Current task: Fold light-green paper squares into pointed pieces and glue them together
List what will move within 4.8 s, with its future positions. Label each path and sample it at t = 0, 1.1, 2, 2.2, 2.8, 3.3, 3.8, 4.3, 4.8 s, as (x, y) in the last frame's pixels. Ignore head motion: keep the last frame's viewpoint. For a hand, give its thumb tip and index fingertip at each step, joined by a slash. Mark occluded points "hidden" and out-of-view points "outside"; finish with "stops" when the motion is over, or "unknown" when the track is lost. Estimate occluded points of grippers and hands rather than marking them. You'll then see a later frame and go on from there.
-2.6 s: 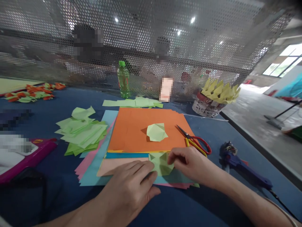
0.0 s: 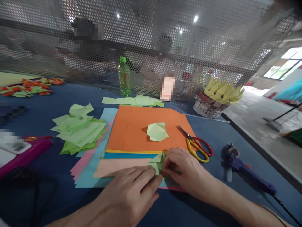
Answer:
light-green paper square being folded: (158, 164) (159, 167) (161, 168) (161, 167) (164, 166) (164, 168) (160, 170) stops
pale-green folded pointed paper piece: (157, 132) (157, 132) (157, 132) (157, 132) (157, 132) (156, 133) (156, 139) stops
left hand: (157, 189)/(165, 179) (164, 208)/(161, 185) (162, 211)/(164, 172) (163, 214)/(163, 173) (163, 217)/(168, 173) (165, 215)/(167, 174) (143, 147)/(149, 137) (145, 147)/(149, 135) (148, 149)/(150, 132)
right hand: (165, 170)/(168, 171) (169, 169)/(170, 168) (170, 173)/(170, 171) (171, 175)/(171, 171) (171, 154)/(167, 156) (168, 137)/(163, 135) (171, 142)/(167, 139) (170, 143)/(167, 141) (171, 145)/(166, 143)

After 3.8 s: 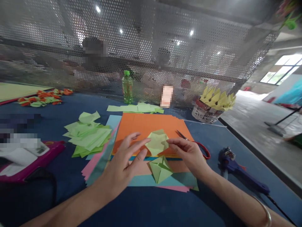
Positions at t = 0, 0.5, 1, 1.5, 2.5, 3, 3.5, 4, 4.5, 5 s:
left hand: (146, 149)/(151, 141) (148, 149)/(151, 139) (150, 151)/(152, 136) (150, 152)/(152, 137) (151, 155)/(153, 141) (149, 160)/(156, 153) (161, 198)/(171, 187) (172, 225)/(174, 185) (177, 226)/(178, 187) (175, 221)/(176, 188)
right hand: (170, 145)/(167, 143) (170, 146)/(166, 145) (171, 148)/(166, 146) (171, 147)/(170, 144) (175, 142)/(175, 139) (176, 162)/(168, 162) (176, 166)/(169, 169) (180, 173)/(179, 178) (175, 172)/(177, 173) (174, 170)/(178, 171)

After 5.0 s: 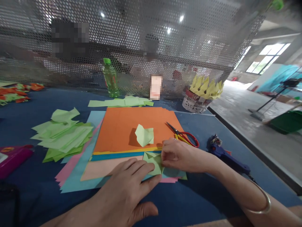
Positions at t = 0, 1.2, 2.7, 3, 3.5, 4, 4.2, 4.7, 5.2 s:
light-green paper square being folded: (153, 164) (154, 163) (154, 166) (150, 160) (147, 155) (150, 154) stops
left hand: (162, 215)/(164, 181) (164, 209)/(165, 176) (148, 188)/(149, 182) (141, 196)/(152, 182) (139, 193)/(148, 181) (147, 185)/(151, 170) (148, 185)/(151, 168) (152, 192)/(156, 169) (151, 189)/(155, 169)
right hand: (163, 163)/(167, 164) (166, 158)/(165, 155) (171, 159)/(162, 161) (163, 156)/(160, 160) (161, 154)/(158, 159) (161, 161)/(159, 163) (163, 161)/(160, 162) (161, 164)/(163, 163) (165, 159)/(165, 161)

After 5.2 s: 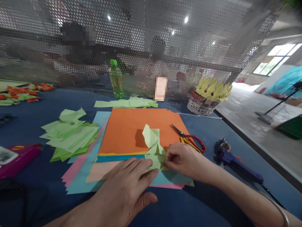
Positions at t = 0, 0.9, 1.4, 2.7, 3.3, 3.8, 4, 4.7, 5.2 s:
light-green paper square being folded: (156, 158) (156, 158) (156, 157) (158, 157) (159, 165) (155, 167) stops
left hand: (157, 195)/(160, 173) (161, 197)/(167, 168) (162, 198)/(167, 168) (141, 164)/(150, 154) (150, 167)/(152, 172) (147, 175)/(153, 181) (147, 176)/(152, 181) (144, 175)/(149, 182) (150, 189)/(157, 180)
right hand: (170, 163)/(171, 166) (167, 163)/(169, 164) (167, 163)/(169, 164) (172, 160)/(172, 160) (159, 177)/(161, 168) (160, 181)/(161, 176) (159, 182)/(158, 173) (161, 171)/(162, 174) (161, 172)/(164, 173)

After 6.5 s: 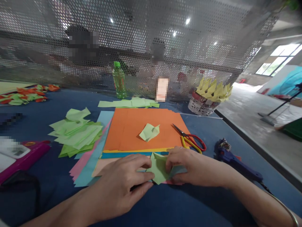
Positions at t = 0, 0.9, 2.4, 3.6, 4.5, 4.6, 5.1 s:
left hand: (149, 181)/(156, 182) (147, 179)/(156, 172) (148, 179)/(158, 171) (146, 176)/(157, 173) (154, 192)/(161, 189) (155, 193)/(163, 187) (168, 219)/(167, 181)
right hand: (172, 181)/(171, 177) (175, 171)/(175, 173) (175, 168)/(172, 169) (175, 168)/(173, 169) (169, 172)/(170, 170) (168, 170)/(169, 169) (171, 165)/(171, 161)

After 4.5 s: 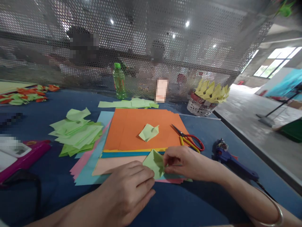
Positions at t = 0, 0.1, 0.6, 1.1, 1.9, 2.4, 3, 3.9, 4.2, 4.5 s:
left hand: (153, 189)/(159, 187) (154, 190)/(161, 185) (166, 216)/(165, 179) (156, 190)/(161, 174) (141, 160)/(147, 160) (141, 161)/(147, 160) (142, 163)/(147, 163) (146, 175)/(153, 178) (143, 166)/(151, 167) (143, 170)/(153, 170)
right hand: (167, 171)/(168, 169) (167, 169)/(168, 168) (170, 164)/(169, 160) (173, 161)/(171, 158) (171, 155)/(168, 156) (171, 156)/(168, 157) (167, 162)/(166, 159) (167, 154)/(163, 146) stops

